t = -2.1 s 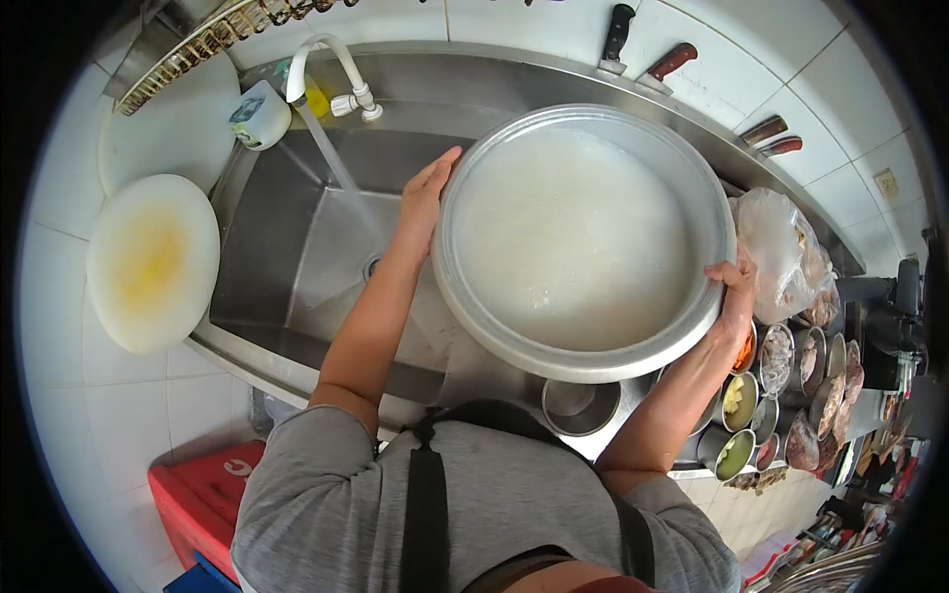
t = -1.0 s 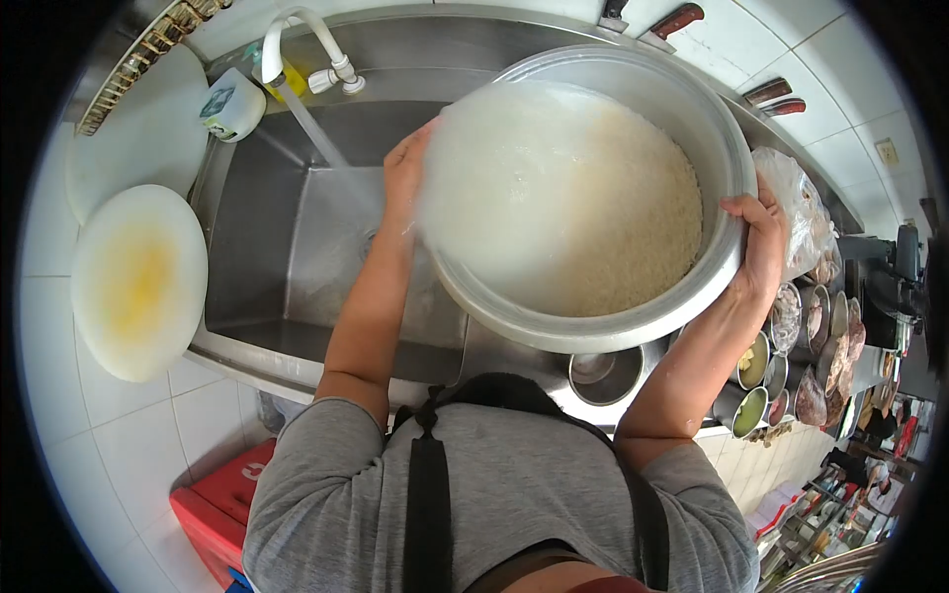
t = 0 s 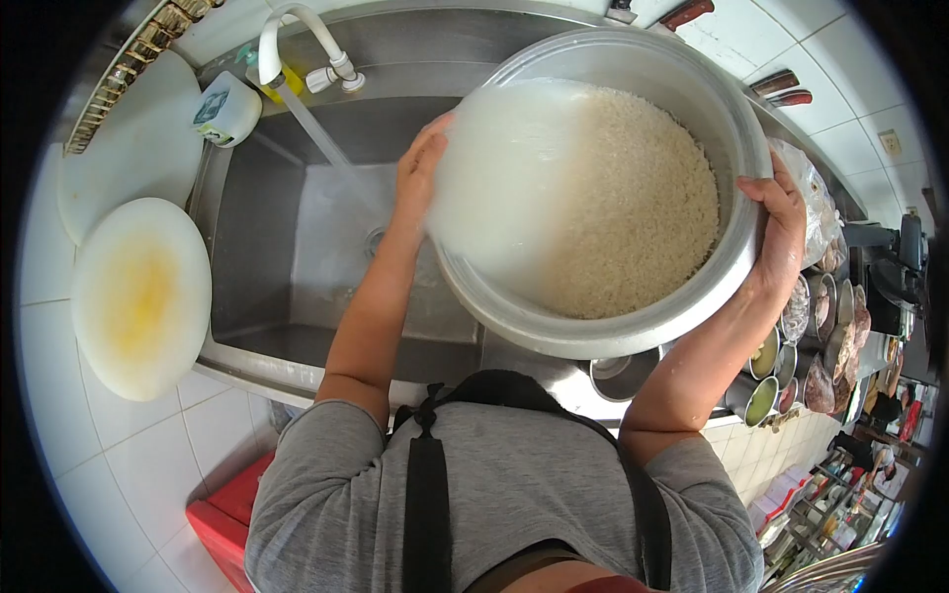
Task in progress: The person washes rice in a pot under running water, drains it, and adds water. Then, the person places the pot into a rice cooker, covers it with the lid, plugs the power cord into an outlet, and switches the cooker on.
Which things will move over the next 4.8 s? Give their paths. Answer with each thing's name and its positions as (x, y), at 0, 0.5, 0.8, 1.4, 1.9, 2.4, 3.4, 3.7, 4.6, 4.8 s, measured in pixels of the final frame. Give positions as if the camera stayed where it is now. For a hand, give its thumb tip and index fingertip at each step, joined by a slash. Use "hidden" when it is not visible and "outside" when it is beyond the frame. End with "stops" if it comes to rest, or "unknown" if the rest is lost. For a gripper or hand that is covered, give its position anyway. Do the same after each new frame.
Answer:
large metal rice pot: (602, 193) (598, 189) (594, 188) (589, 186) (590, 185) (587, 183) (581, 176) (545, 163) (571, 172) (572, 174)
right hand: (746, 182)/(747, 134) (743, 170)/(741, 122) (739, 168)/(738, 117) (733, 154)/(731, 104) (730, 155)/(729, 105) (723, 137)/(724, 85) (718, 92)/(727, 44) (702, 86)/(714, 28) (677, 81)/(702, 17) (684, 105)/(722, 23)

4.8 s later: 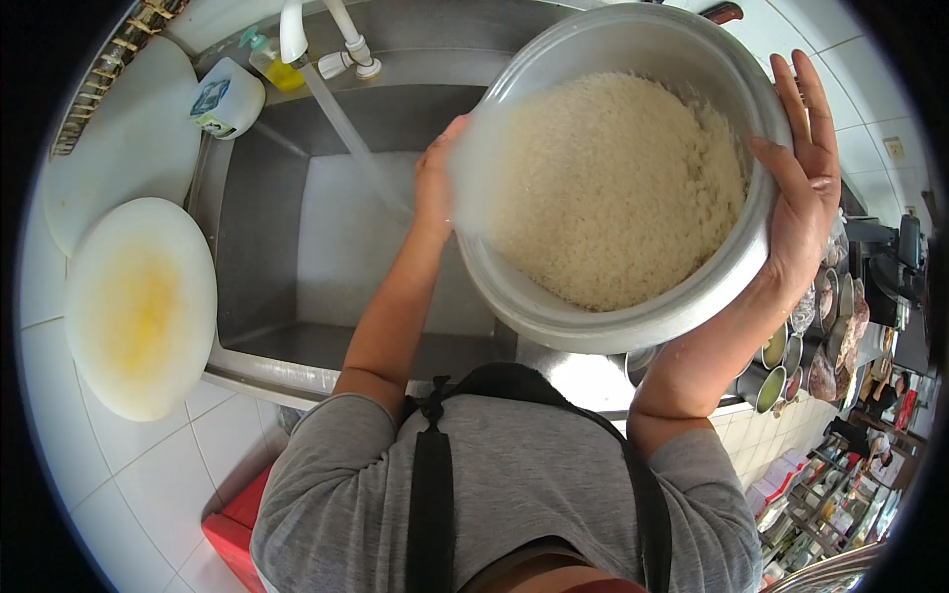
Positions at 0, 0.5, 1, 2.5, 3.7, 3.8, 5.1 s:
large metal rice pot: (624, 178) (635, 186) (620, 167) (613, 260) stops
small steel cup: (639, 365) (639, 365) (573, 347) (380, 182) (345, 143) (339, 135) (477, 90)
left hand: (451, 134)/(470, 120) (497, 220)/(507, 217) (514, 352)/(515, 353) (387, 208)/(382, 202) (356, 174)/(345, 167) (351, 169)/(344, 157) (451, 165)/(459, 138)
right hand: (760, 139)/(795, 66) (770, 230)/(807, 206) (719, 221)/(740, 204) (680, 362)/(701, 339) (683, 223)/(697, 203) (637, 167)/(643, 165) (594, 245)/(602, 242)

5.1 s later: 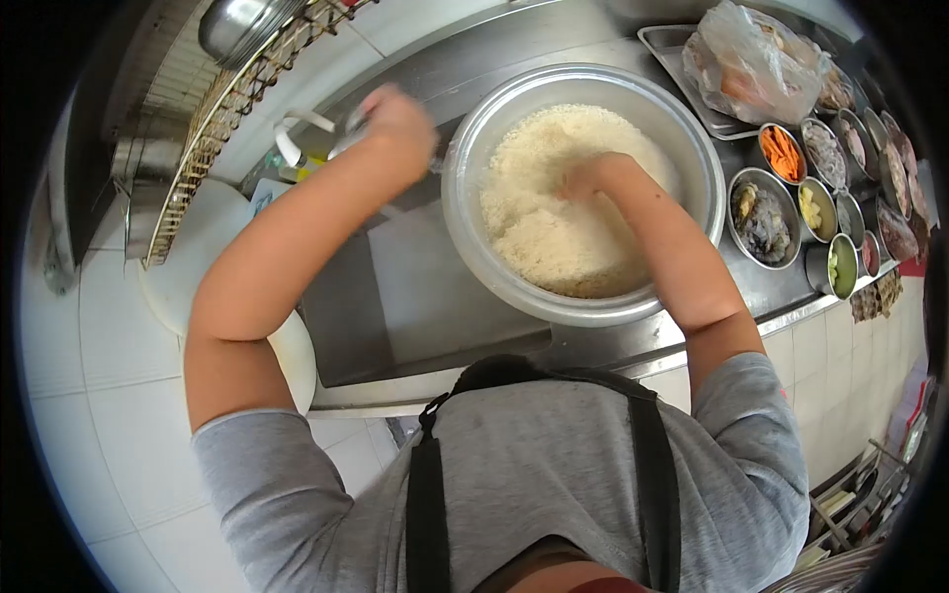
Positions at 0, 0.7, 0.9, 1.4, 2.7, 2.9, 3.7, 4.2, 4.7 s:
small steel cup: (360, 133) (389, 191) (388, 192) (386, 194) (389, 204) (389, 209) (367, 137) (432, 103) (378, 182)
left hand: (390, 179)/(391, 162) (395, 212)/(387, 212) (392, 210)/(382, 211) (390, 211)/(383, 210) (401, 224)/(400, 216) (401, 228)/(400, 221) (368, 174)/(370, 164) (466, 147)/(462, 142) (390, 202)/(382, 199)
right hand: (566, 192)/(578, 189) (578, 134)/(590, 130) (586, 119)/(590, 117) (545, 258)/(519, 235) (540, 204)/(523, 195) (529, 206)/(512, 194) (535, 185)/(526, 168) (585, 161)/(589, 152) (546, 161)/(551, 129)

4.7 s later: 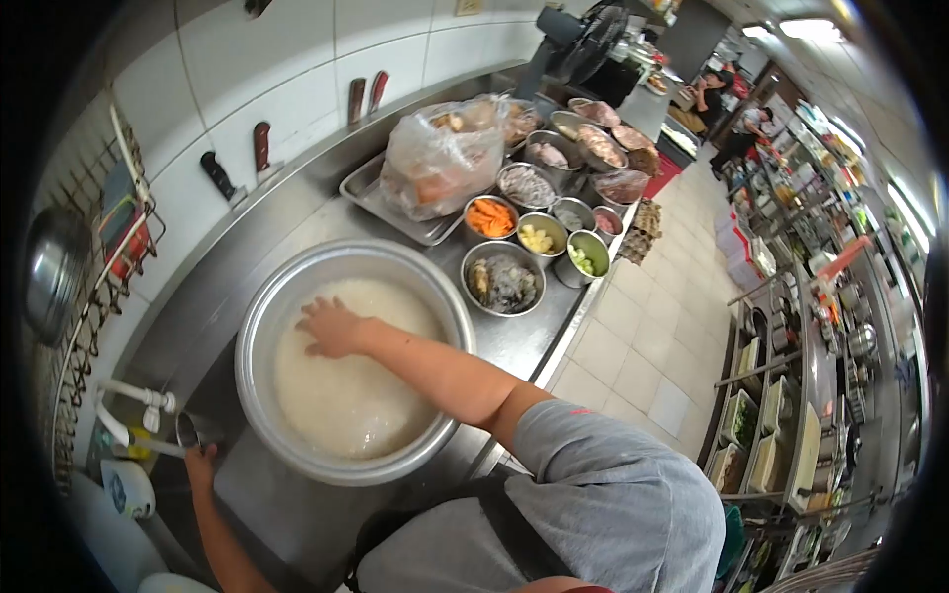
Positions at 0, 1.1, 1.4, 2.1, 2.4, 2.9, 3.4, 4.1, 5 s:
small steel cup: (196, 434) (212, 458) (211, 461) (195, 456) (195, 454) (189, 453) (207, 357) (201, 444) (190, 447)
left hand: (215, 450)/(207, 449) (232, 474)/(224, 466) (233, 476)/(225, 466) (218, 467)/(211, 456) (217, 465)/(209, 455) (212, 468)/(206, 460) (244, 397)/(242, 393) (222, 454)/(212, 450) (213, 461)/(206, 456)
right hand: (313, 355)/(303, 324) (301, 285)/(295, 259) (561, 200)/(560, 225) (313, 311)/(311, 317) (311, 355)/(299, 350) (314, 341)/(298, 320) (314, 357)/(305, 333) (296, 347)/(303, 313) (352, 316)/(331, 290)

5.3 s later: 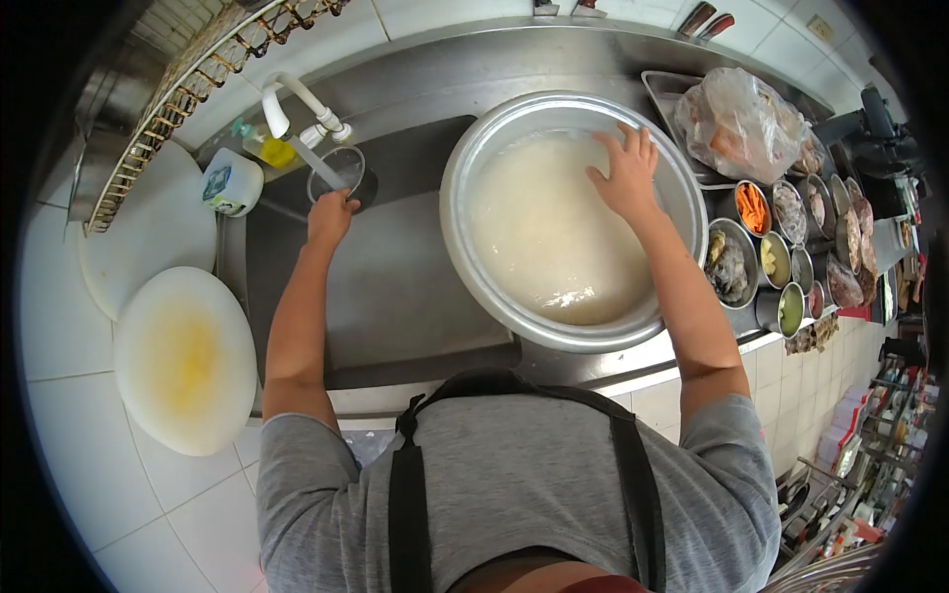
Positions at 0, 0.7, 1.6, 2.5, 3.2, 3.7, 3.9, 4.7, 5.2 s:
small steel cup: (341, 176) (340, 183) (346, 194) (440, 122) (345, 195) (357, 194) (352, 184) (362, 171) (350, 175)
left hand: (356, 202)/(351, 195) (357, 208)/(350, 203) (362, 217)/(358, 206) (431, 176)/(442, 168) (355, 206)/(347, 191) (360, 202)/(355, 194) (358, 202)/(354, 196) (369, 196)/(362, 192) (366, 203)/(358, 195)
right hand: (598, 170)/(602, 134) (552, 241)/(532, 228) (559, 218)/(553, 209) (562, 198)/(561, 184) (580, 165)/(602, 147) (588, 308)/(562, 307) (649, 293)/(629, 296) (664, 258)/(660, 253) (661, 255)/(656, 245)

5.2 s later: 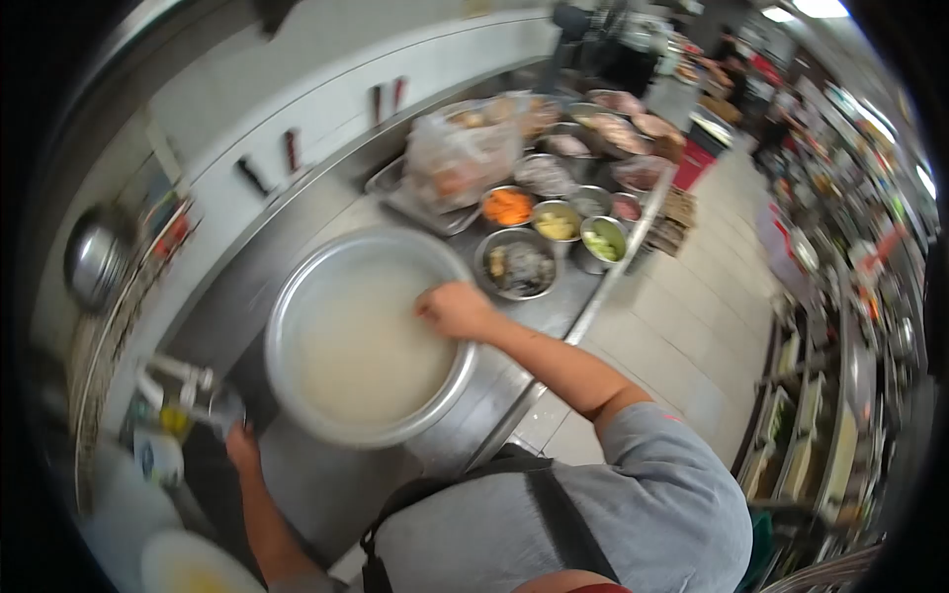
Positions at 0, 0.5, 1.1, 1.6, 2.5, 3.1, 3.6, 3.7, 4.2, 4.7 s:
small steel cup: (227, 411) (213, 422) (206, 415) (247, 350) (219, 428) (214, 419) (202, 422) (200, 411) (280, 360) (318, 346)
left hand: (249, 425)/(242, 422) (234, 431)/(228, 427) (225, 431)/(220, 425) (273, 398)/(266, 390) (232, 432)/(226, 428) (229, 429)/(226, 426) (217, 436)/(215, 432) (216, 433)/(214, 428) (281, 392)/(279, 387) (311, 388)/(318, 382)
right hand: (432, 317)/(425, 313) (420, 322)/(416, 317) (420, 320)/(417, 316) (422, 320)/(421, 317) (361, 364)/(361, 336) (356, 308)/(357, 295) (329, 393)/(318, 375) (323, 381)/(301, 370) (344, 334)/(313, 340) (380, 337)/(340, 337)

